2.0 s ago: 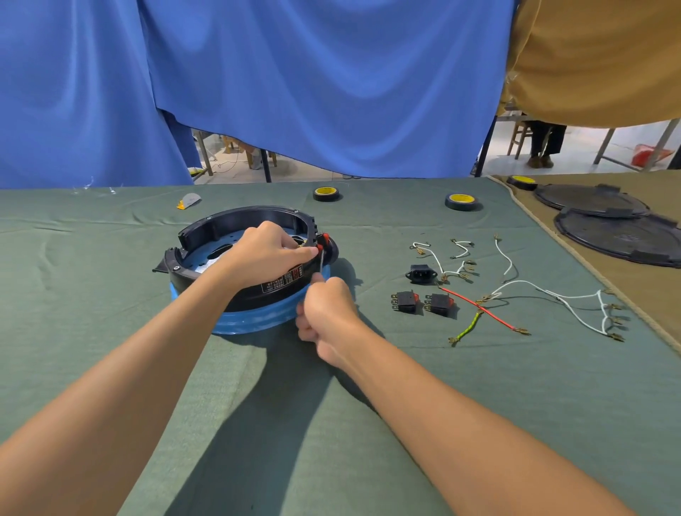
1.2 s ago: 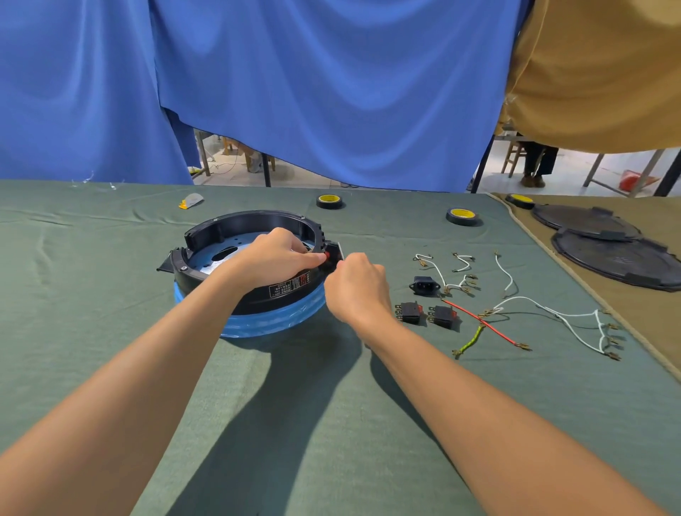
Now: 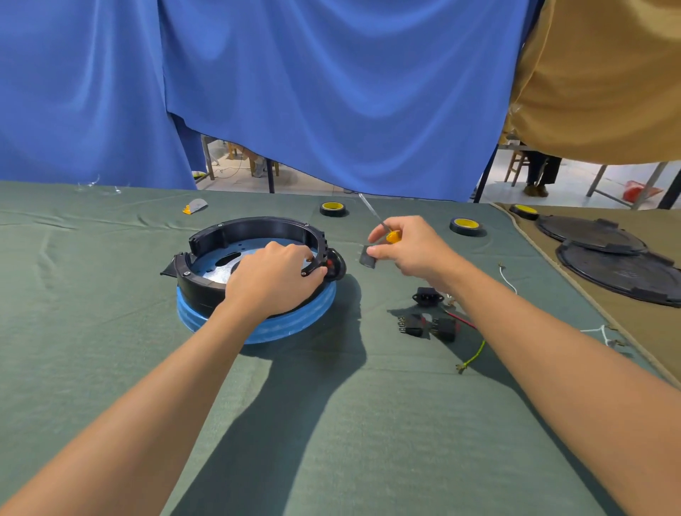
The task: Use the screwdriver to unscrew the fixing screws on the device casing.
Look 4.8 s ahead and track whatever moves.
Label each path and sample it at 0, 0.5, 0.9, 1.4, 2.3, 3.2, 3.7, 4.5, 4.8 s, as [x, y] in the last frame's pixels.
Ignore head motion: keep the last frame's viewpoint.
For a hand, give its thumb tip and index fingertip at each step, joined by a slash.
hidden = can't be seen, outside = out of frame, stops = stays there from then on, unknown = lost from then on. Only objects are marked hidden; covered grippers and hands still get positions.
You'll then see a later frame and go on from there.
round black and blue device casing: [256, 279] [254, 280] [254, 281] [255, 283] [263, 282] [270, 294] [254, 354] [325, 339] [324, 340]
yellow-handled screwdriver: [387, 229] [422, 316] [431, 335] [436, 305] [389, 275] [344, 246] [342, 259] [332, 265] [331, 276]
black and red rocker switch: [368, 256] [404, 345] [413, 355] [425, 357] [425, 357] [425, 357] [425, 357] [425, 357] hidden
left hand: [324, 260]/[311, 256] [309, 291]/[299, 284] [314, 292]/[307, 259] [316, 291]/[309, 266] [336, 271]/[316, 269] [265, 235]/[264, 233] [285, 253]/[282, 234] [288, 260]/[282, 253] [286, 263]/[292, 268]
right hand: [367, 248]/[370, 244] [401, 332]/[406, 333] [404, 359]/[409, 339] [417, 329]/[409, 311] [383, 274]/[377, 282] [314, 254]/[338, 276] [321, 284]/[317, 275] [334, 266]/[342, 284] [341, 280]/[349, 297]

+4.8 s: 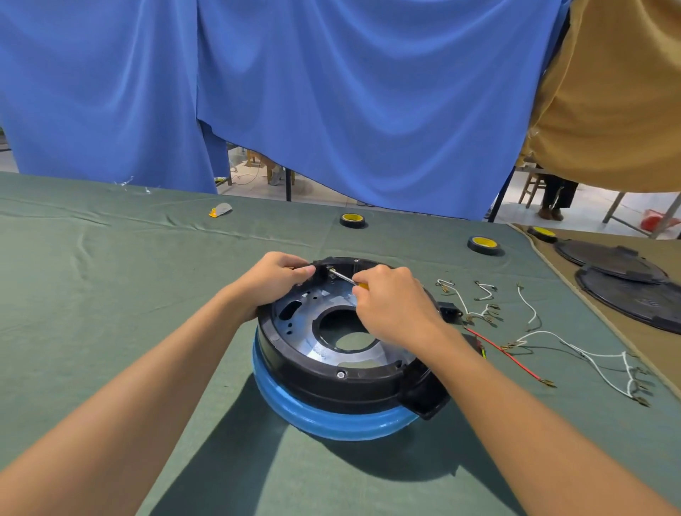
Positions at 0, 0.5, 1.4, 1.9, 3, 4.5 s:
round black and blue device casing: [343, 347] [353, 346] [359, 330] [361, 331] [363, 320] [335, 288]
yellow-handled screwdriver: [356, 284] [346, 277] [340, 275] [338, 278] [376, 266] [435, 248]
left hand: [311, 269]/[316, 275] [312, 269]/[309, 292] [307, 267]/[320, 270] [309, 264]/[298, 252] [304, 262]/[288, 261] [269, 260]/[266, 236]
right hand: [365, 289]/[373, 306] [360, 283]/[369, 295] [356, 284]/[345, 294] [355, 283]/[348, 293] [385, 275]/[379, 286] [433, 256]/[432, 260]

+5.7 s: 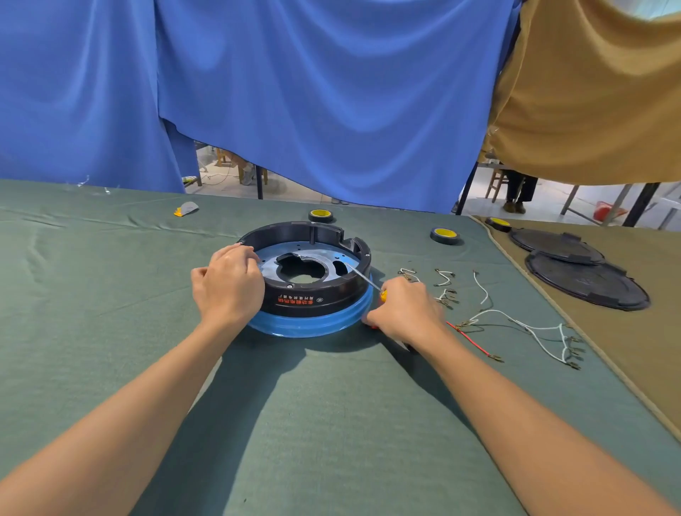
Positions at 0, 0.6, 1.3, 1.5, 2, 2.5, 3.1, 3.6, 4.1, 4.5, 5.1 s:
round black and blue device casing: [304, 279] [297, 275] [298, 276] [298, 275] [297, 275] [296, 276] [285, 273] stops
yellow-handled screwdriver: [379, 289] [420, 297] [412, 291] [407, 298] [414, 319] [402, 309] [347, 272] [279, 318] [264, 316] [260, 303] [254, 298]
black and red rocker switch: hidden [421, 323] [402, 321] [400, 320] stops
black and red rocker switch: [416, 342] [416, 342] [416, 342] [416, 342] [409, 338] [390, 344] stops
left hand: [242, 261]/[263, 261] [238, 259]/[255, 261] [239, 259]/[257, 262] [239, 260]/[257, 263] [240, 260]/[258, 265] [238, 260]/[255, 264] [191, 289]/[227, 252] [194, 291]/[224, 256] [190, 285]/[230, 252] [201, 280]/[232, 254] [203, 277]/[233, 252]
right hand: [368, 313]/[383, 308] [417, 326]/[416, 317] [392, 299]/[412, 312] [388, 314]/[392, 308] [388, 345]/[404, 334] [368, 302]/[405, 315] [319, 265]/[349, 268] [276, 323]/[278, 314] [263, 315]/[264, 312] [269, 308]/[264, 299] [272, 308]/[266, 311]

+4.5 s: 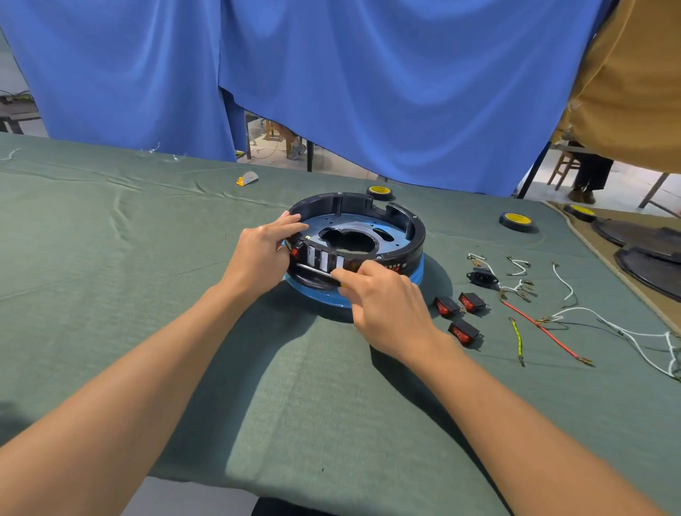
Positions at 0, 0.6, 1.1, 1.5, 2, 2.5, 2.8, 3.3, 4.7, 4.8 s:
round black and blue device casing: [354, 251] [355, 251] [351, 246] [352, 247] [351, 249] [346, 245] [346, 242] [305, 237] [291, 243] [291, 243]
yellow-handled screwdriver: [331, 277] [326, 271] [345, 265] [345, 276] [350, 275] [357, 274] [367, 294] [392, 263] [390, 271] [390, 270]
left hand: [270, 249]/[300, 225] [272, 246]/[301, 223] [273, 246]/[302, 225] [274, 245]/[303, 226] [275, 248]/[304, 229] [283, 246]/[305, 225] [293, 247]/[310, 227] [341, 245]/[332, 230] [351, 239]/[334, 235] [351, 239]/[334, 233]
right hand: [341, 283]/[334, 273] [345, 283]/[337, 285] [345, 263]/[333, 266] [339, 277]/[346, 276] [401, 229]/[380, 272] [398, 226]/[385, 268] [360, 285]/[373, 311] [398, 261]/[403, 291] [394, 273]/[390, 281] [394, 273]/[391, 282]

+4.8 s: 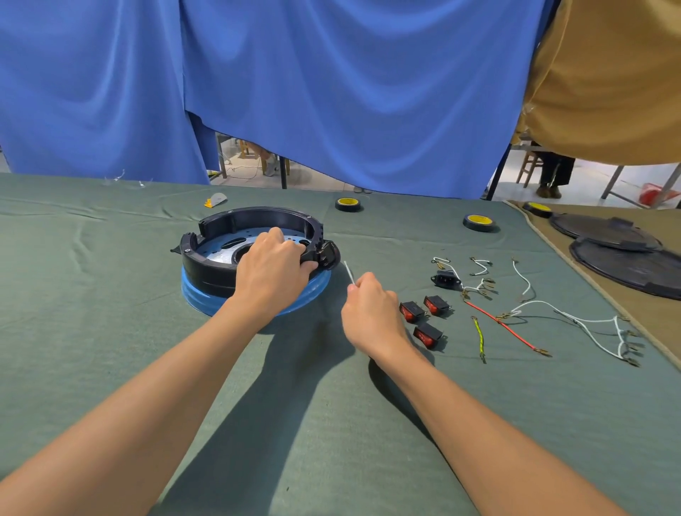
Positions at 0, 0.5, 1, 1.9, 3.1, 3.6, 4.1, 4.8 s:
round black and blue device casing: [255, 262] [256, 261] [255, 261] [257, 260] [253, 260] [259, 265] [261, 267] [268, 274]
yellow-handled screwdriver: [353, 281] [341, 279] [359, 268] [354, 228] [392, 216] [457, 283] [468, 314] [453, 284]
black and red rocker switch: [329, 253] [329, 253] [329, 253] [329, 253] [377, 235] [456, 313] [456, 326] [452, 326]
left hand: [314, 253]/[298, 249] [316, 254]/[301, 251] [315, 254]/[301, 253] [316, 254]/[305, 248] [315, 254]/[302, 250] [318, 258]/[306, 254] [319, 259]/[305, 256] [337, 264]/[318, 263]
right hand: [357, 283]/[355, 292] [342, 276]/[338, 288] [361, 267]/[357, 279] [344, 234]/[347, 234] [376, 230]/[390, 237] [452, 312]/[449, 302] [460, 339]/[458, 325] [436, 292]/[449, 299]

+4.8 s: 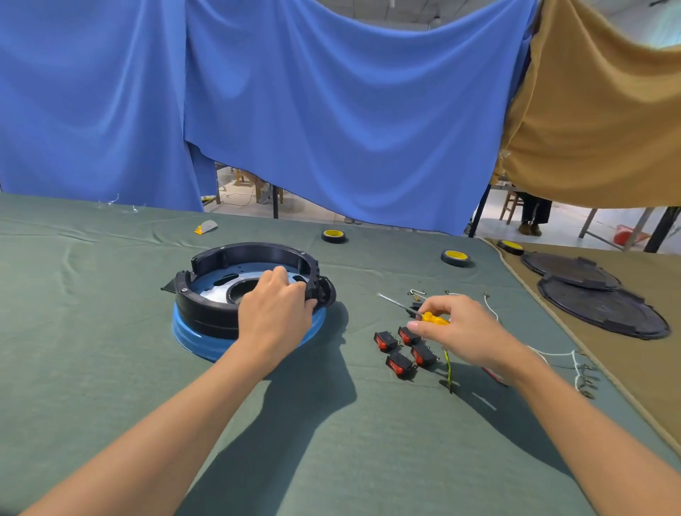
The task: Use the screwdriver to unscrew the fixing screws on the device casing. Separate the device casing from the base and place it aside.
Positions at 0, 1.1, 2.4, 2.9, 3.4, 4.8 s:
round black and blue device casing: [249, 300] [292, 293] [304, 227] [305, 225] [307, 262] [297, 274]
yellow-handled screwdriver: [421, 315] [365, 276] [361, 163] [387, 233] [368, 259] [362, 258]
left hand: [316, 293]/[298, 291] [302, 316]/[286, 299] [277, 162]/[268, 193] [252, 203]/[256, 226] [259, 258]/[255, 265] [260, 253]/[251, 271]
right hand: [406, 321]/[418, 328] [334, 275]/[356, 287] [332, 170]/[338, 180] [364, 235]/[377, 247] [355, 270]/[361, 268] [363, 274]/[356, 275]

